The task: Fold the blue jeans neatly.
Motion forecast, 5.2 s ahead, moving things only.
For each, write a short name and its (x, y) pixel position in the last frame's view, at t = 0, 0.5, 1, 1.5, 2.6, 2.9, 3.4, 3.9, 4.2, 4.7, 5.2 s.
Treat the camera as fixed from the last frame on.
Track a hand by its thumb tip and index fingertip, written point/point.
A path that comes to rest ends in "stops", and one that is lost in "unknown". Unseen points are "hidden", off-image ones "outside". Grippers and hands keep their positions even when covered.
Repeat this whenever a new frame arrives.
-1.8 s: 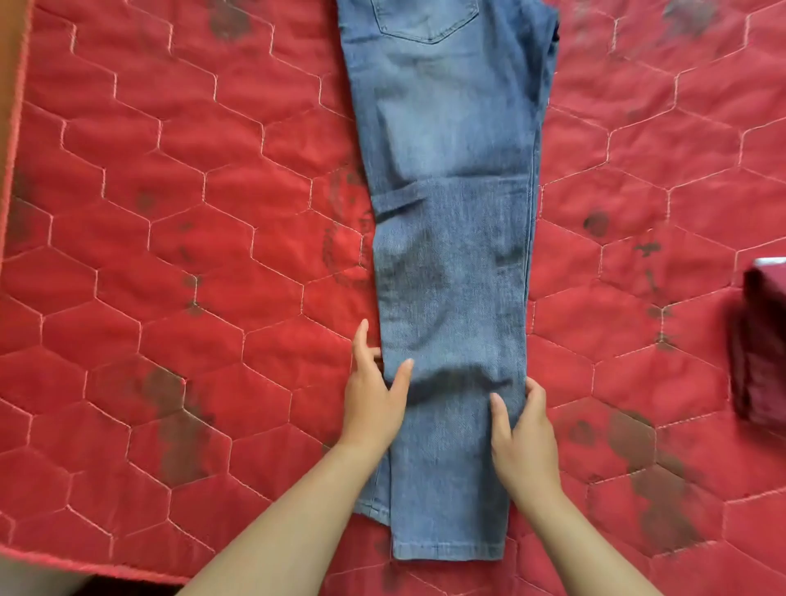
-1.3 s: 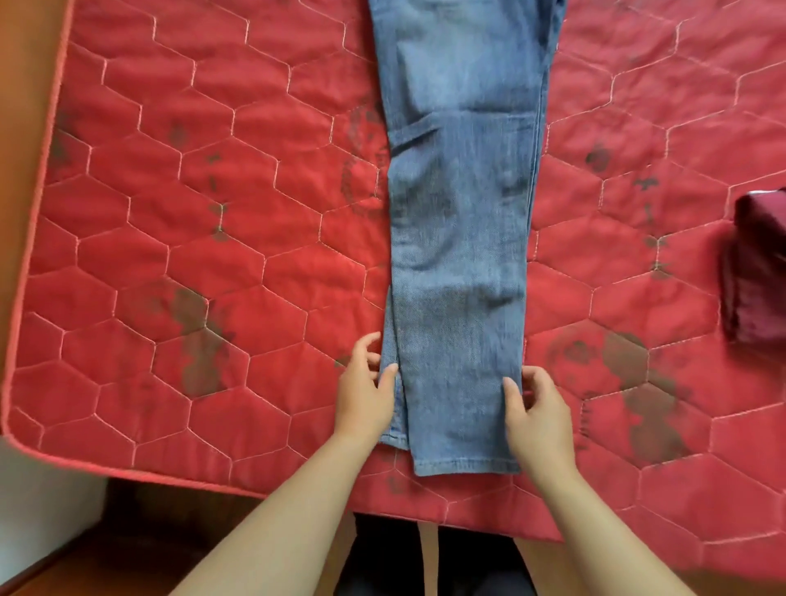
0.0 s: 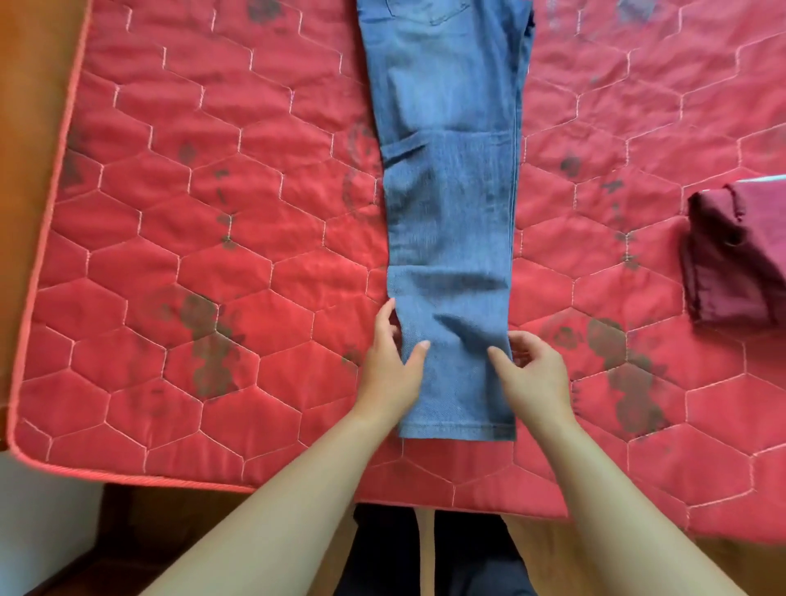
blue jeans: (448, 184) (456, 40) (443, 83) (457, 181) (445, 118) (446, 116) (456, 84) (463, 150) (455, 166) (449, 215) (447, 209)
left hand: (424, 341)/(396, 296) (426, 114)/(388, 68) (439, 181)/(414, 170) (447, 299)/(426, 280) (402, 189)/(366, 157) (430, 238)/(414, 229) (374, 198)/(379, 191) (423, 221)/(398, 207) (411, 240)/(387, 213) (412, 184)/(392, 176) (402, 140)/(383, 122)
right hand: (491, 350)/(488, 344) (516, 105)/(534, 92) (486, 157)/(506, 153) (502, 281)/(528, 257) (468, 184)/(485, 177) (489, 208)/(505, 209) (538, 159)/(544, 146) (518, 219)/(545, 199) (502, 241)/(518, 214) (444, 195)/(479, 155) (470, 145)/(492, 129)

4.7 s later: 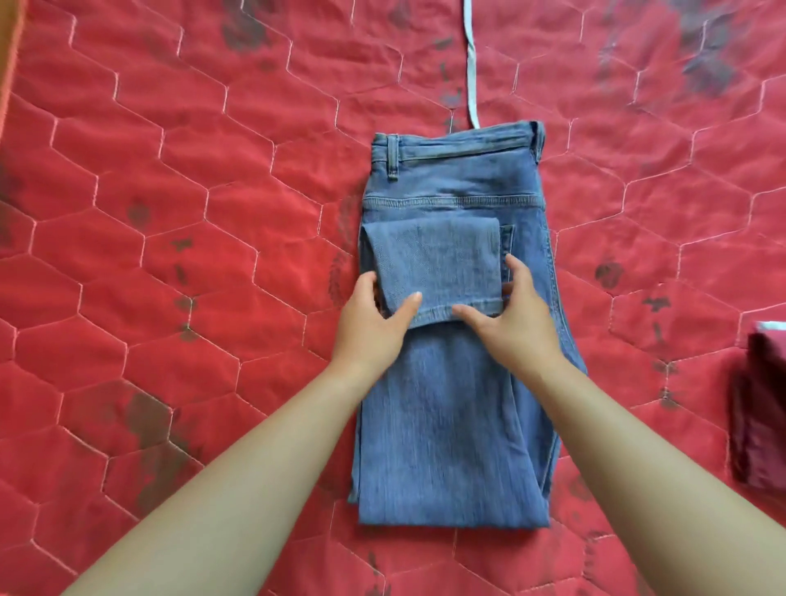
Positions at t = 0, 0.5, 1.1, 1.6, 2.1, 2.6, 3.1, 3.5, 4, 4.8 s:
blue jeans: (457, 332) (456, 329) (462, 326) (465, 326) (465, 342) (462, 351) (483, 468) (503, 371) (469, 338) (467, 356)
left hand: (414, 293)/(391, 274) (407, 238)/(384, 209) (406, 337)/(366, 293) (399, 446)/(367, 404) (385, 473)/(368, 470) (409, 516)/(412, 483) outside (424, 240)/(389, 201) (397, 298)/(369, 265) (442, 300)/(422, 242)
right hand: (453, 306)/(500, 254) (490, 249)/(518, 226) (481, 355)/(507, 333) (502, 448)/(529, 404) (487, 501)/(513, 456) (485, 516)/(481, 482) outside/(537, 594) (586, 262)/(603, 224) (552, 330)/(575, 298) (508, 327)/(554, 289)

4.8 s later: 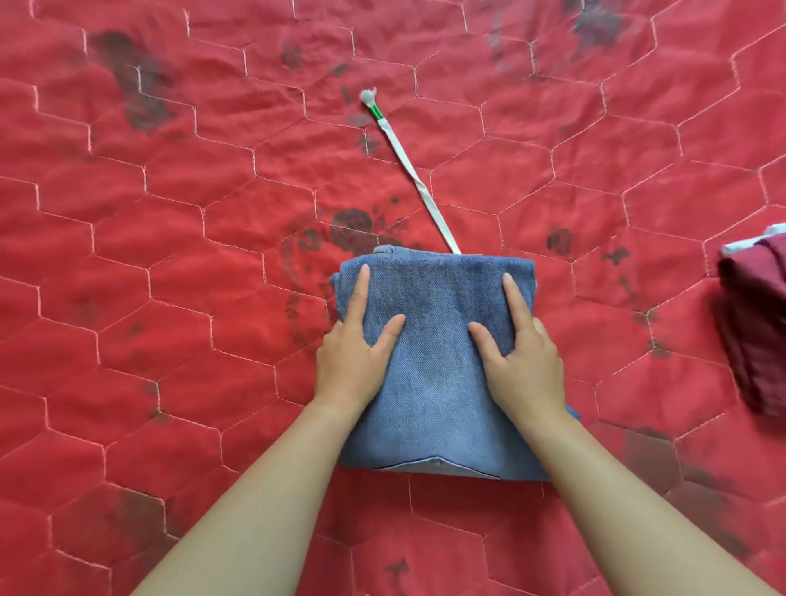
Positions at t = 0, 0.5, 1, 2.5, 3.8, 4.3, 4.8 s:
blue jeans: (440, 365) hidden hidden hidden outside outside hidden

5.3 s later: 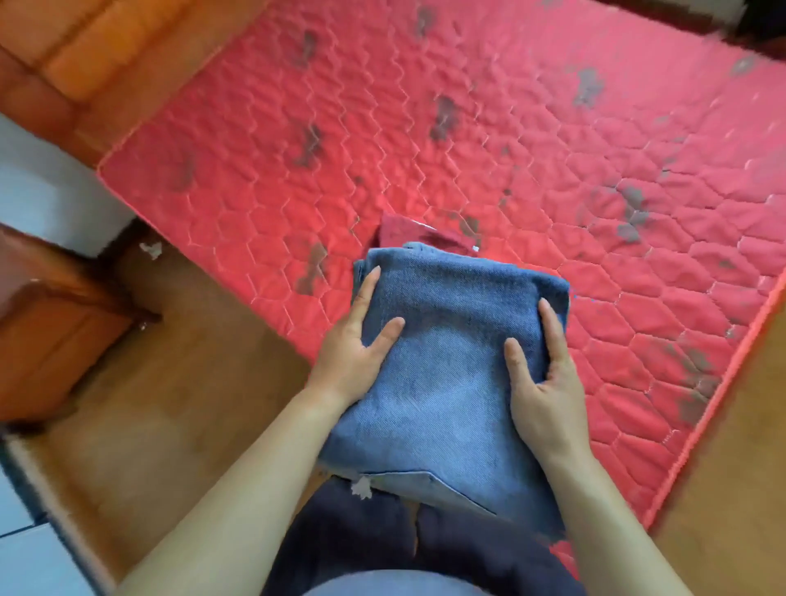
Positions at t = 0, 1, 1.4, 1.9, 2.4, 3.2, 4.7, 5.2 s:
blue jeans: (452, 383) outside outside (65, 134) (142, 150) (130, 138) stops
folded pale gray-blue garment: (424, 496) outside outside (61, 167) (149, 177) (149, 157) stops
folded maroon garment: (424, 237) (424, 237) (424, 237) (424, 237) (424, 237) (424, 237) (414, 267) (230, 193)
left hand: (403, 317)/(379, 264) outside outside (16, 127)/outside (106, 148)/(79, 139) (207, 131)/(212, 119) (405, 242)/(397, 224) (205, 160)/(187, 137)
right hand: (504, 343)/(538, 298) outside outside (49, 96)/(44, 74) (136, 128)/(130, 109) (233, 131)/(254, 120) (429, 255)/(453, 241) (244, 173)/(263, 141)

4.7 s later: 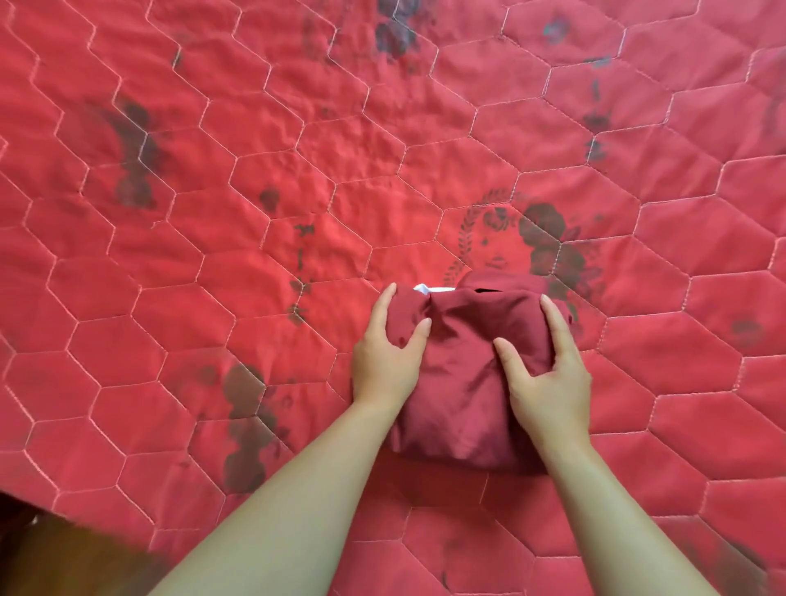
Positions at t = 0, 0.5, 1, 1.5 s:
folded maroon garment: (470, 372) hidden hidden outside
left hand: (427, 319)/(392, 281) outside unknown

